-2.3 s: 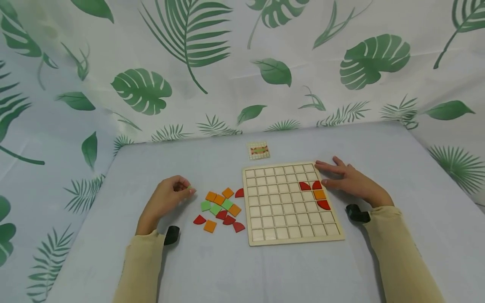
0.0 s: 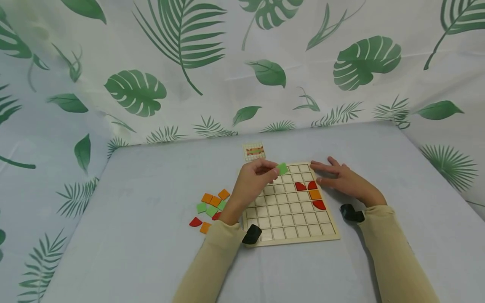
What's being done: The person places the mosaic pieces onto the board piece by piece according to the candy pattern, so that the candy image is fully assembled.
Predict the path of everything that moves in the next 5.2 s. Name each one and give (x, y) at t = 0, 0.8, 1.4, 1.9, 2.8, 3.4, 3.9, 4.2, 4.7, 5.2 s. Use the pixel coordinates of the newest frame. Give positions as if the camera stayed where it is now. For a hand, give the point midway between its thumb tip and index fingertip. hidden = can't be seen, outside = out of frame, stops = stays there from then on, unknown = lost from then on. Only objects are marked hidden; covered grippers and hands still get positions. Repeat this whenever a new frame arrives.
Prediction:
green square tile: (283, 169) (300, 191) (305, 196) stops
left hand: (286, 170) (305, 187) (310, 191) (309, 190) (309, 198) (319, 202) (287, 166) (255, 159) (227, 168) (243, 192)

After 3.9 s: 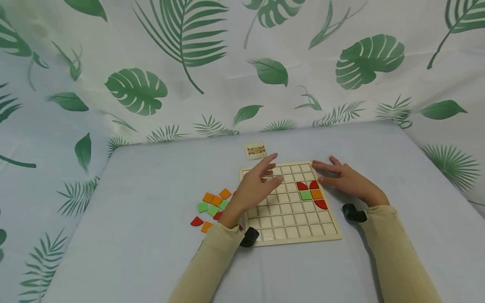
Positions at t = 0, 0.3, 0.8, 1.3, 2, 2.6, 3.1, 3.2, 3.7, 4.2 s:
red quarter-circle tile: (237, 194) (237, 194) (237, 194) (237, 194) (235, 192) (236, 182) (249, 175) (252, 174) (265, 162) (294, 178)
left hand: (289, 165) (257, 159) (228, 168) (244, 191) (246, 192) (242, 178) (251, 173) (254, 172) (266, 162) (296, 175)

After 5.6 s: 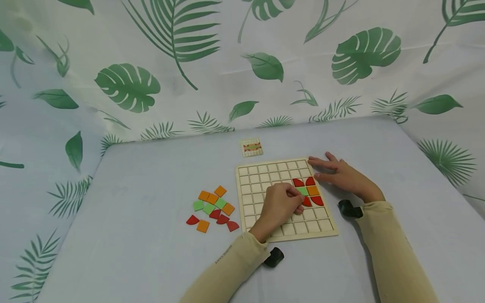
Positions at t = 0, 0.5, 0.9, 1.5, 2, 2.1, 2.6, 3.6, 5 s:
left hand: (311, 197) (311, 195) (309, 189) (271, 159) (227, 159) (222, 160) (223, 174) (224, 192) (232, 190)

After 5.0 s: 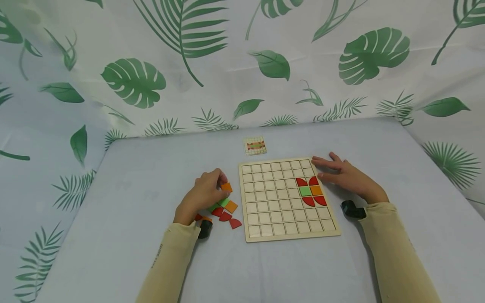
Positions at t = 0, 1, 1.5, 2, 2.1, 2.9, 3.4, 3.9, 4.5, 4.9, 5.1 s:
orange square tile: (227, 188) (238, 175) (264, 163) (281, 167) (283, 169) (292, 182) stops
left hand: (235, 188) (244, 171) (267, 159) (286, 163) (288, 166) (298, 179) (298, 179) (298, 179) (293, 174) (288, 168) (269, 166)

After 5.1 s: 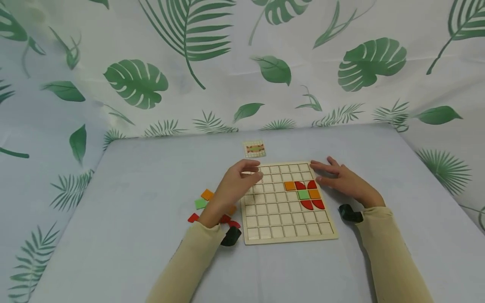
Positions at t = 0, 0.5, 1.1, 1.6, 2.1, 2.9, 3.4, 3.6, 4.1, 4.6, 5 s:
green square tile: (200, 204) (200, 204) (200, 204) (198, 200) (196, 197) (199, 187) (219, 177) (228, 172) (248, 159) (273, 169) (284, 181)
left hand: (270, 168) (221, 172) (210, 194) (208, 200) (205, 198) (204, 185) (223, 173) (232, 167) (252, 157) (276, 167) (289, 178)

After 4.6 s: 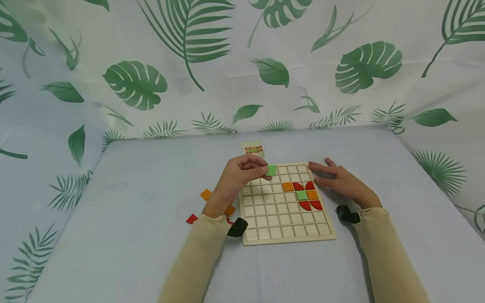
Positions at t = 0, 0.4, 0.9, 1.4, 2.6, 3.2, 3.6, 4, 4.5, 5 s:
green square tile: (271, 170) (283, 182) (289, 195) stops
left hand: (275, 168) (288, 179) (295, 189) (298, 190) (295, 192) (278, 171) (248, 165) (214, 178) (216, 185) (215, 186)

